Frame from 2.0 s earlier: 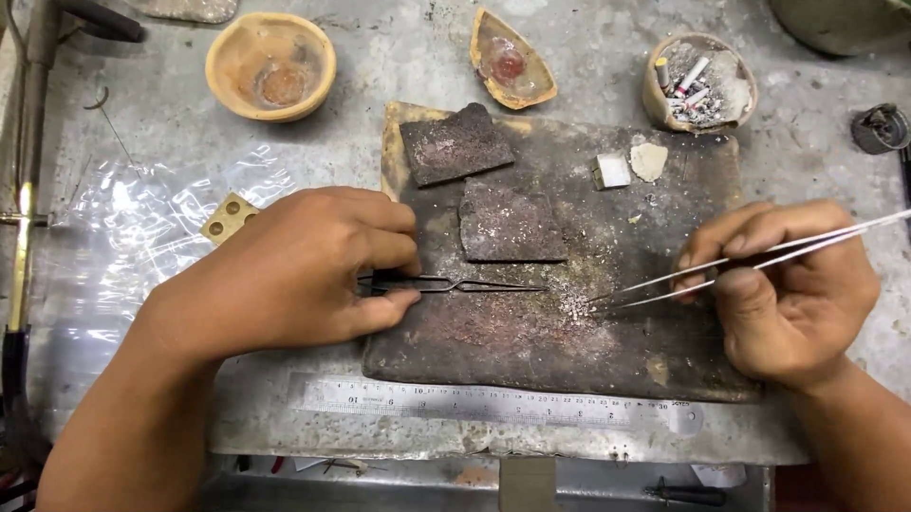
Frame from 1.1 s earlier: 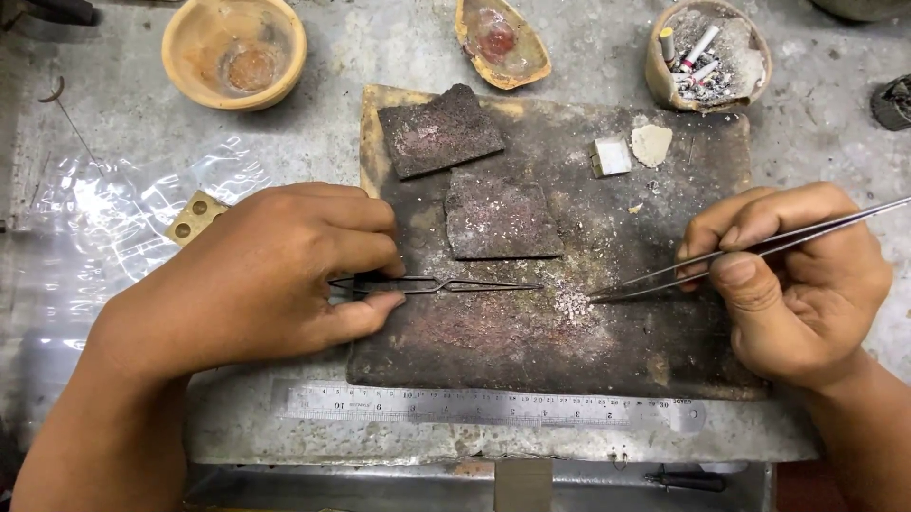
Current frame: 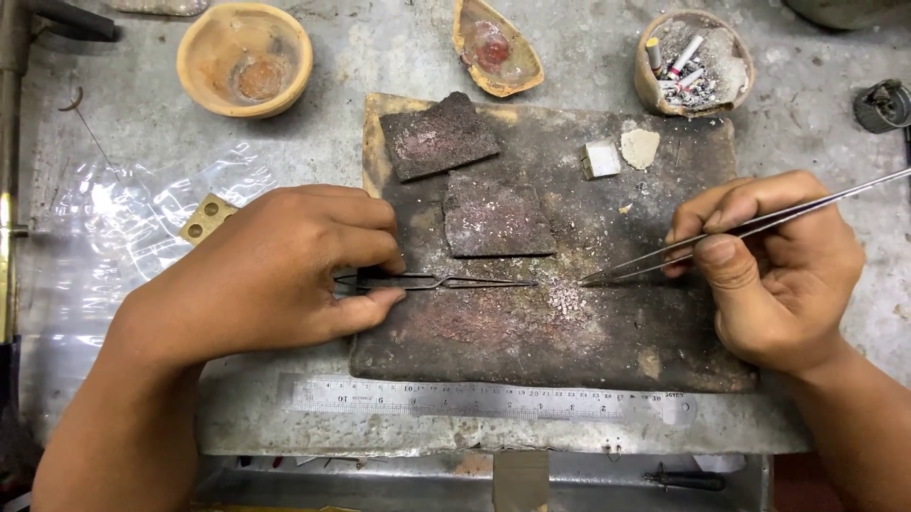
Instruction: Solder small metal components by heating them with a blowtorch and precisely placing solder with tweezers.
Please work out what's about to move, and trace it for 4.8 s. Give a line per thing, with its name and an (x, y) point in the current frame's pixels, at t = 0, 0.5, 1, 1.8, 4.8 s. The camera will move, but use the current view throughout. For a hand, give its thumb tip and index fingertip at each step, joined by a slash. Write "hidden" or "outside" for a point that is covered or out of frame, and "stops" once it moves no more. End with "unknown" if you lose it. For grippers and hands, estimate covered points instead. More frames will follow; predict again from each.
long steel tweezers: (752, 228) (750, 220) (727, 239) (705, 254) hidden
brass blowtorch with hose: (6, 156) (6, 156) (6, 156) (6, 156) outside
left hand: (399, 295)/(387, 282) (398, 294)/(381, 282) (397, 292)/(388, 285) (394, 291)/(384, 289) outside
right hand: (712, 236)/(730, 220) (713, 230)/(731, 213) (685, 250)/(717, 227) (665, 267)/(699, 240) unknown

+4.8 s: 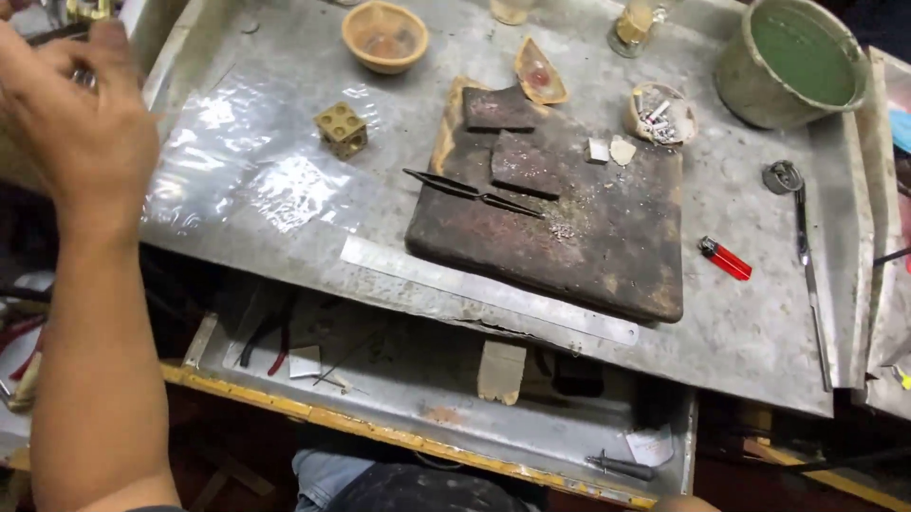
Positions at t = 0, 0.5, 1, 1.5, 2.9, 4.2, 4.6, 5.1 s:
long steel tweezers: hidden hidden (771, 296) (627, 240) hidden (676, 186) stops
brass blowtorch with hose: (83, 14) outside (380, 54) (413, 103) (413, 112) (397, 128) (399, 127) (403, 122)
red lighter: (726, 259) (729, 255) (718, 259) (609, 204) (604, 199) hidden hidden hidden
left hand: (120, 22)/(61, 7) (102, 62)/(123, 48) (301, 3)/(307, 37) (338, 39)/(333, 66) (345, 45)/(336, 74) (350, 49)/(331, 85) (353, 47)/(332, 84) (361, 47)/(339, 84)

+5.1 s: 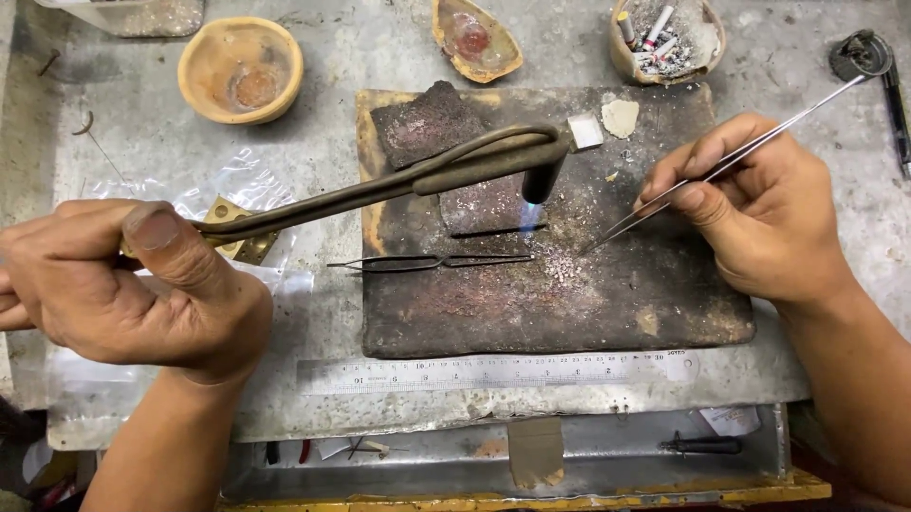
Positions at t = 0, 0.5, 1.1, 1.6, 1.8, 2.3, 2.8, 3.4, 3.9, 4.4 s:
long steel tweezers: (723, 165) (675, 111) (685, 129) (685, 133) (686, 134) (686, 132) (683, 129) (680, 130) (672, 122) (670, 125)
brass blowtorch with hose: (302, 212) (319, 215) (335, 236) (325, 234) (325, 235) (326, 238) (321, 233) (321, 225) stops
left hand: (140, 212)/(165, 239) (163, 221)/(184, 229) (200, 242)/(194, 226) (191, 241)/(173, 230) (192, 241)/(174, 230) (192, 238)/(192, 236) (170, 237)/(173, 233) (169, 227)/(197, 244) (188, 226)/(205, 231) (184, 229)/(175, 226)
right hand: (678, 188)/(702, 167) (634, 138)/(655, 114) (653, 148)/(680, 124) (648, 152)/(679, 129) (647, 152)/(676, 129) (643, 152)/(675, 128) (642, 149)/(673, 126) (640, 150)/(673, 123) (636, 136)/(671, 110) (633, 138)/(670, 114)

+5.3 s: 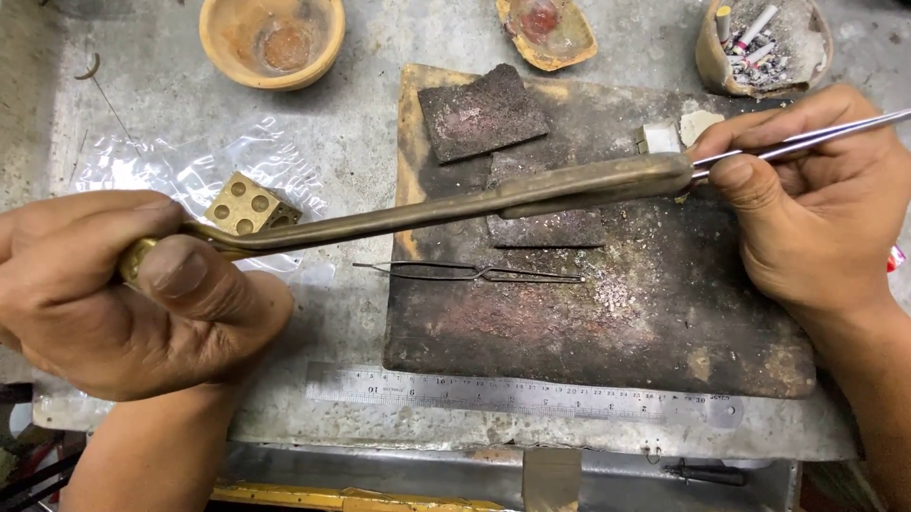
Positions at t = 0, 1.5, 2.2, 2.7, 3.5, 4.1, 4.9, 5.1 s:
long steel tweezers: (772, 154) (762, 153) (777, 178) (776, 216) (767, 215) stops
brass blowtorch with hose: (344, 228) (339, 254) (355, 281) (375, 306) (382, 313) (369, 304) stops
left hand: (176, 239)/(185, 219) (161, 267)/(151, 228) (181, 271)/(186, 257) (231, 292)/(221, 272) (217, 322)/(203, 273) (213, 297)/(197, 262) (220, 294)/(211, 260) (223, 293)/(210, 257)
right hand: (722, 160)/(765, 143) (707, 167)/(744, 151) (742, 194)/(771, 167) (732, 231)/(765, 203) (722, 229)/(757, 202) stops

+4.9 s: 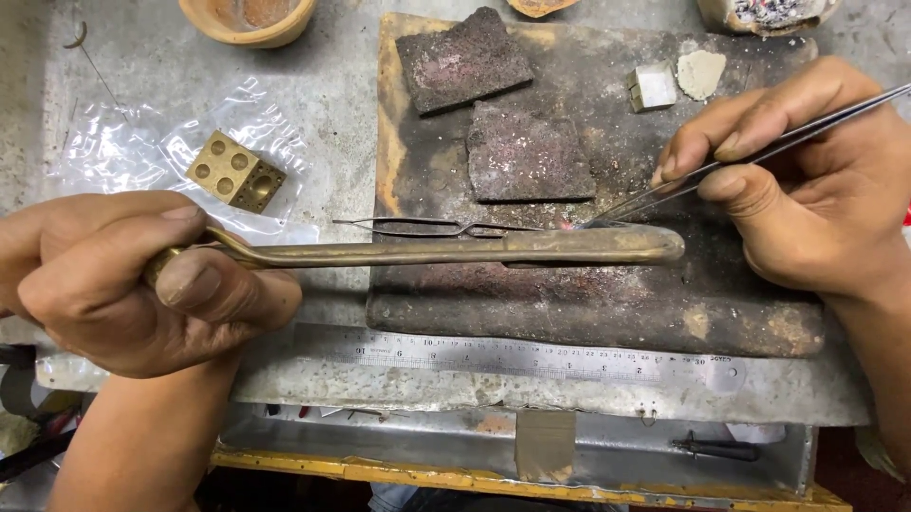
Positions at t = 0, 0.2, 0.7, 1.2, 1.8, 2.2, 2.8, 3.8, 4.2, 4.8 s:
long steel tweezers: (759, 154) (761, 154) (760, 152) (758, 153) (761, 151) (759, 151) (758, 152) (758, 153) (760, 152) (771, 138)
brass blowtorch with hose: (349, 255) (350, 254) (348, 255) (344, 240) (350, 242) (342, 235) (347, 243) (339, 225) (344, 231) (329, 205)
left hand: (186, 238)/(180, 207) (190, 237)/(180, 204) (192, 240)/(177, 208) (185, 226)/(184, 197) (202, 223)/(181, 195) (195, 222)/(185, 194) (193, 230)/(181, 200) (181, 213)/(188, 184) (190, 225)/(183, 189) (170, 198)/(184, 177)
right hand: (711, 177)/(747, 142) (715, 175)/(750, 139) (715, 177)/(748, 140) (712, 179)/(747, 140) (734, 170)/(764, 133) (728, 176)/(753, 136) (722, 177)/(748, 139) (720, 178)/(746, 138) (724, 181)/(752, 136) (807, 131)/(809, 96)

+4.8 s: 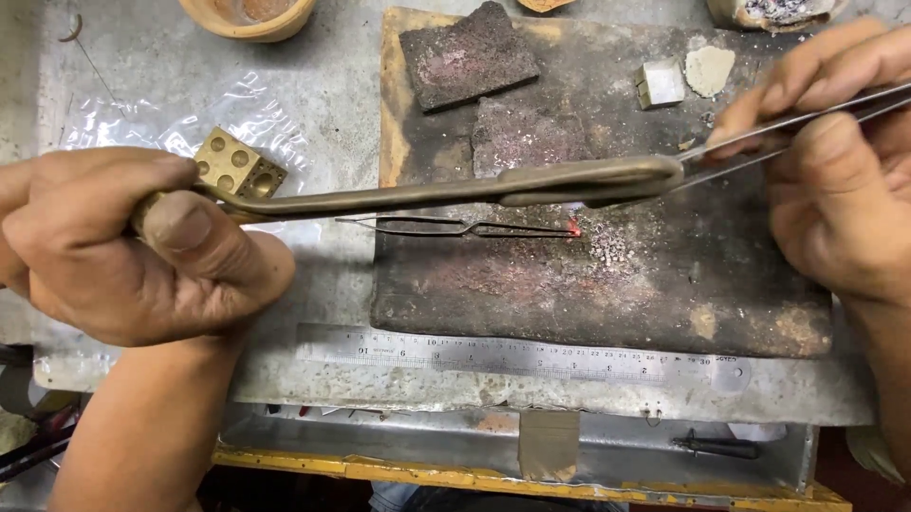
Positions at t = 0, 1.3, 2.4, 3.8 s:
long steel tweezers: (783, 138) (762, 191) stops
brass blowtorch with hose: (335, 203) (349, 265) (348, 258) (340, 235)
left hand: (175, 197)/(187, 174) (227, 226)/(197, 210) (199, 243)/(185, 210) (203, 222)/(175, 189)
right hand: (821, 131)/(823, 96) (718, 192)/(760, 183) stops

